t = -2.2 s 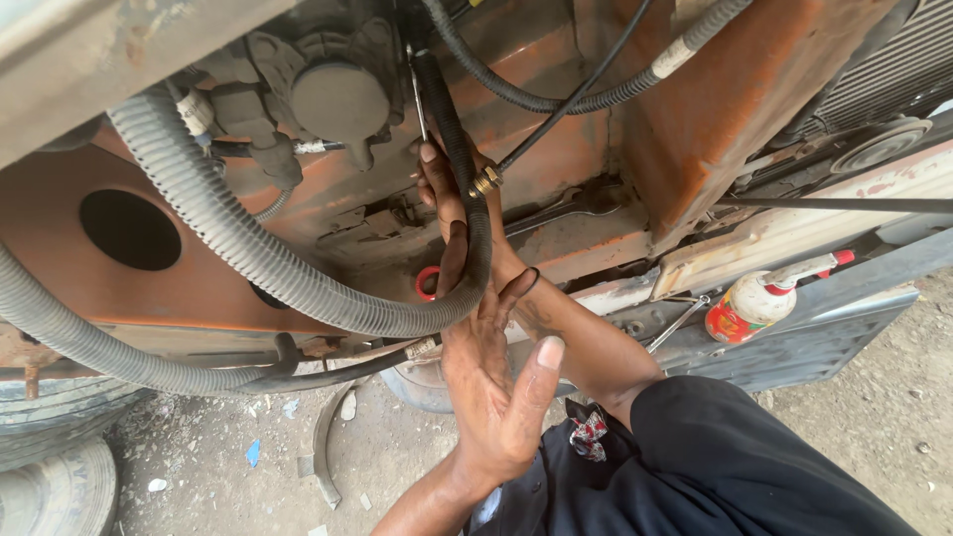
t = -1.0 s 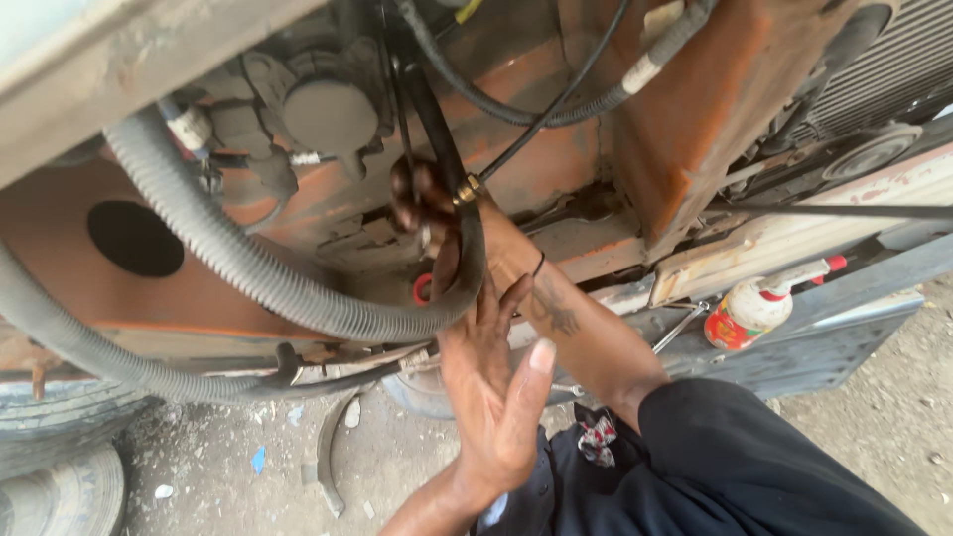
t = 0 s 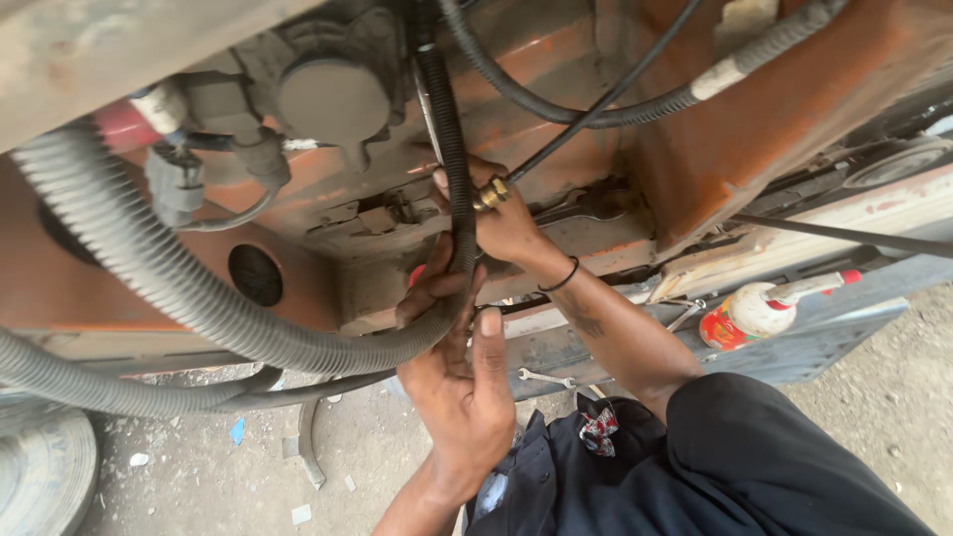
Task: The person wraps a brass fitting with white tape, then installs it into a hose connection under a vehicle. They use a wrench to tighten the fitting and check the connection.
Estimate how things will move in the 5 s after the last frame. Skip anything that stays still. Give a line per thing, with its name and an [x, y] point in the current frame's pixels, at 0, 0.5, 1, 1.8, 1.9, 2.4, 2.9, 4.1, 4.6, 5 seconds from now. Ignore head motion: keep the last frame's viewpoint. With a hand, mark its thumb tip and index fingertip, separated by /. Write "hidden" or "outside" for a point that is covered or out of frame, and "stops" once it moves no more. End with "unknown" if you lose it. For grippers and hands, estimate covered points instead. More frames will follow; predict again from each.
long steel combination wrench: [429, 122] [429, 117] [428, 125] [427, 155] [428, 155] [437, 156] [427, 131] [416, 166] [416, 152] [421, 126]
left hand: [494, 317]/[455, 273] [494, 321]/[447, 272] [505, 325]/[450, 269] [541, 359]/[460, 272] [539, 357]/[456, 273] [530, 358]/[445, 275] [530, 358]/[435, 274] [542, 372]/[434, 276] [537, 366]/[424, 280] [535, 363]/[430, 277]
right hand: [439, 181]/[422, 179] [430, 147]/[435, 170] [420, 143]/[425, 174] [449, 172]/[421, 175] [447, 191]/[425, 191] [438, 180]/[427, 177] [440, 142]/[427, 145] [431, 207]/[436, 200] [426, 159]/[409, 170] [427, 141]/[419, 147]

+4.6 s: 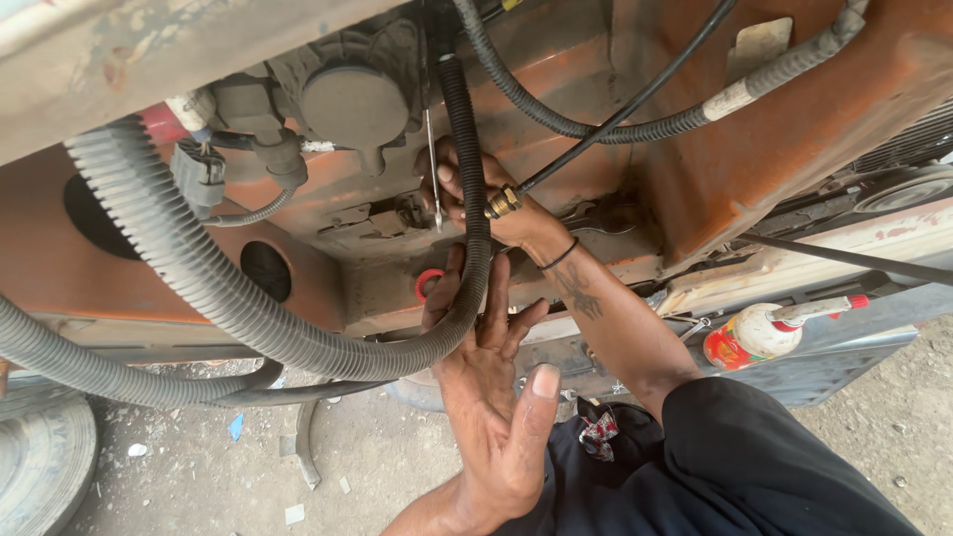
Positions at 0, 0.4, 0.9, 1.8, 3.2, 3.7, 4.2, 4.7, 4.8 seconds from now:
long steel combination wrench: [432, 156] [439, 131] [442, 145] [438, 143] [431, 150] [437, 155] [447, 135] [443, 128] [442, 127]
thick grey corrugated hose: [305, 344] [310, 342] [311, 342] [310, 343] [281, 344] [312, 346] stops
left hand: [545, 371]/[437, 281] [543, 368]/[443, 279] [541, 367]/[443, 276] [538, 372]/[439, 283] [463, 402]/[349, 315] [527, 432]/[388, 326] stops
right hand: [441, 164]/[424, 174] [444, 146]/[435, 152] [448, 157]/[431, 163] [448, 152]/[440, 158] [440, 202]/[421, 186] [444, 171]/[442, 179] [446, 168]/[446, 182] [475, 140]/[463, 94] [471, 136]/[457, 85]

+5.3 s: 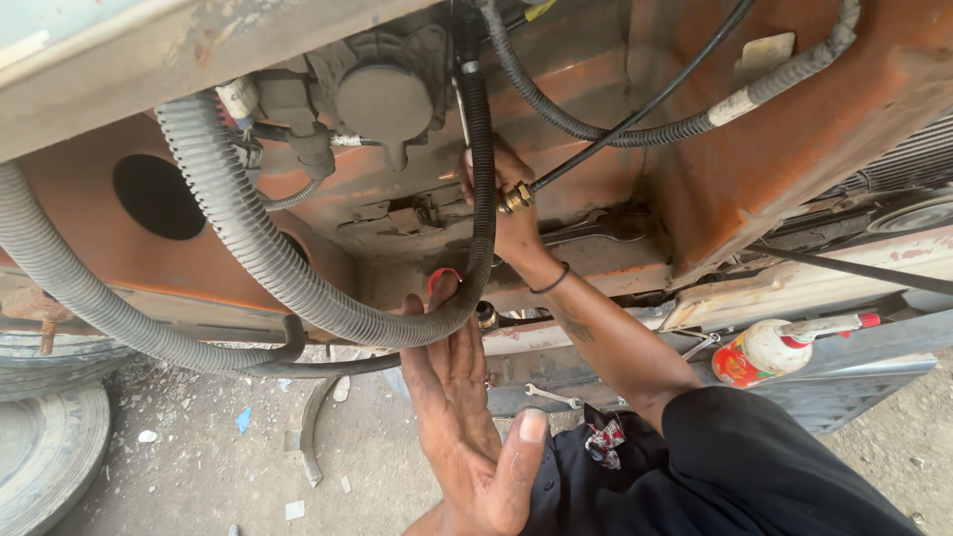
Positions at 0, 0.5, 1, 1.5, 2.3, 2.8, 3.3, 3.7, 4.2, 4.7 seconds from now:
long steel combination wrench: [462, 116] [457, 117] [454, 130] [448, 149] [455, 151] [455, 154] [457, 143] [452, 146] stops
left hand: [535, 411]/[399, 309] [530, 411]/[397, 305] [524, 414]/[395, 308] [525, 416]/[399, 308] [532, 415]/[393, 310] [543, 412]/[398, 313] [534, 416]/[390, 314] [532, 419]/[390, 318] [528, 425]/[395, 318] [537, 430]/[392, 320]
right hand: [462, 159]/[463, 168] [457, 145]/[450, 156] [452, 151]/[451, 113] [448, 153]/[441, 124] [485, 178]/[448, 149] [483, 196]/[469, 192] [462, 165]/[442, 151] [459, 162]/[439, 138] [453, 157]/[433, 135] [456, 162]/[444, 129]

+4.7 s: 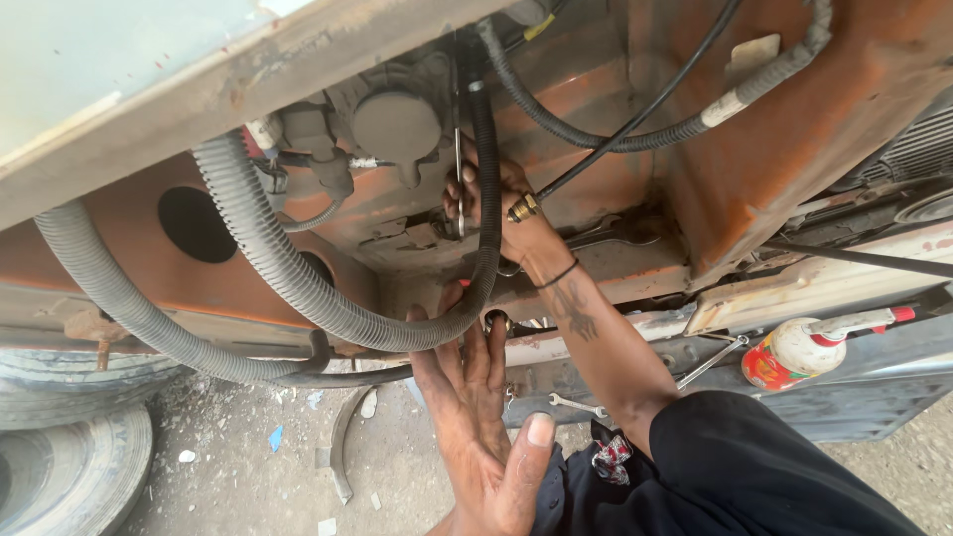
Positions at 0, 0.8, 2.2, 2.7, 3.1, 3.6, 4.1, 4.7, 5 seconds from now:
long steel combination wrench: [459, 161] [467, 157] [465, 148] [469, 170] [461, 167] [462, 169] [461, 193] [467, 168] [456, 170]
thick grey corrugated hose: [335, 313] [358, 300] [347, 313] [345, 311] [343, 315] [350, 296] [349, 307] [351, 316] [350, 315]
left hand: [540, 415]/[403, 317] [562, 400]/[446, 315] [536, 400]/[433, 316] [537, 402]/[435, 317] [537, 403]/[435, 318] [548, 399]/[439, 308] [551, 402]/[440, 312] stops
right hand: [464, 169]/[451, 139] [479, 186]/[462, 198] [465, 184]/[452, 182] [475, 173]/[457, 191] [469, 157]/[466, 177] [468, 167]/[458, 186] [484, 210]/[454, 220] [474, 180]/[479, 198] [464, 175]/[444, 180]

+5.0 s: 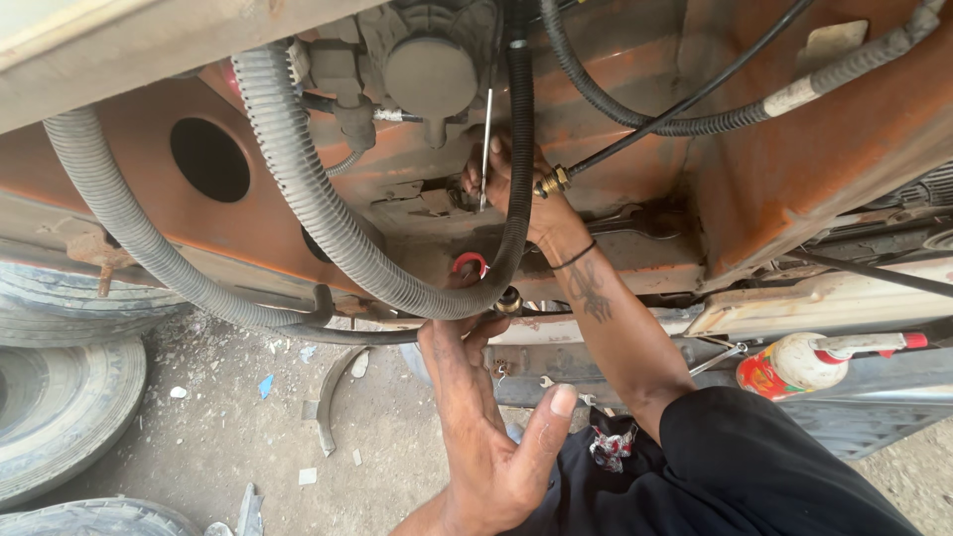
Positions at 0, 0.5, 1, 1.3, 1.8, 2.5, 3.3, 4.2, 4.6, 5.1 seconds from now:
long steel combination wrench: [487, 137] [498, 163] [494, 143] [497, 143] [492, 137] [498, 154] [491, 138] [493, 144] [494, 148] [491, 134]
right hand: [494, 144]/[472, 147] [504, 172]/[485, 192] [503, 165]/[486, 175] [499, 143]/[486, 169] [512, 145]/[487, 148] [505, 179]/[489, 184] [498, 146]/[486, 158] [504, 196]/[483, 178] [500, 164]/[482, 164] [495, 152]/[497, 164]

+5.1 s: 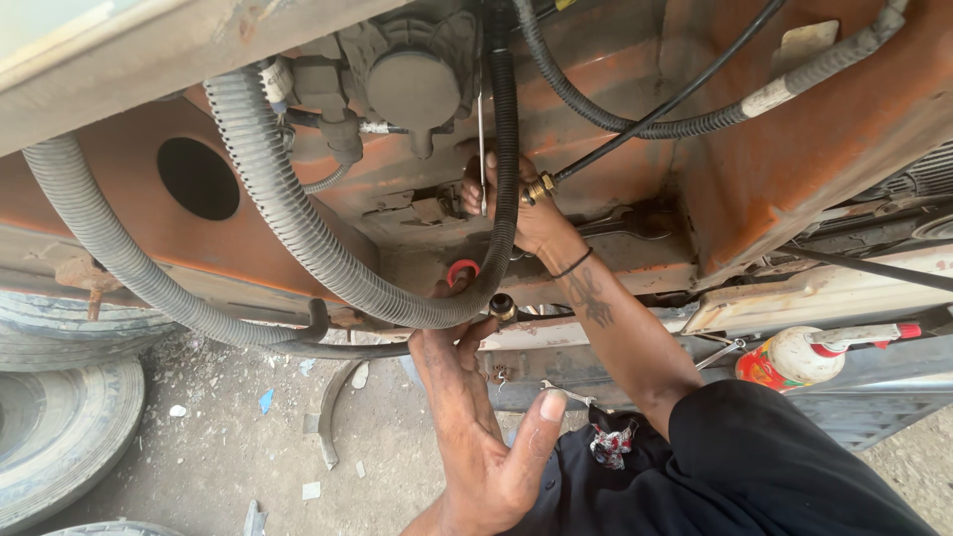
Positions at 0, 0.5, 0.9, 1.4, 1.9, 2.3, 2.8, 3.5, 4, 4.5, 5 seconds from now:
long steel combination wrench: [481, 141] [477, 148] [479, 172] [482, 154] [490, 136] [473, 133] [482, 149] [480, 141] [485, 129] [485, 135] [481, 136]
thick grey corrugated hose: [350, 281] [354, 267] [348, 287] [348, 288] [352, 276] [348, 276] [371, 288] [348, 284] stops
left hand: [557, 397]/[435, 291] [558, 388]/[455, 288] [553, 393]/[440, 288] [560, 391]/[438, 288] [556, 391]/[439, 286] [555, 392]/[441, 292] [573, 409]/[461, 304] [553, 396]/[446, 296] stops
right hand: [485, 159]/[488, 171] [483, 155]/[474, 169] [492, 216]/[468, 211] [489, 168]/[471, 178] [491, 160]/[480, 171] [481, 145]/[471, 154] [499, 156]/[474, 169] [483, 175]/[482, 184] [491, 159]/[477, 165] [490, 169]/[476, 175] [489, 148]/[491, 173]

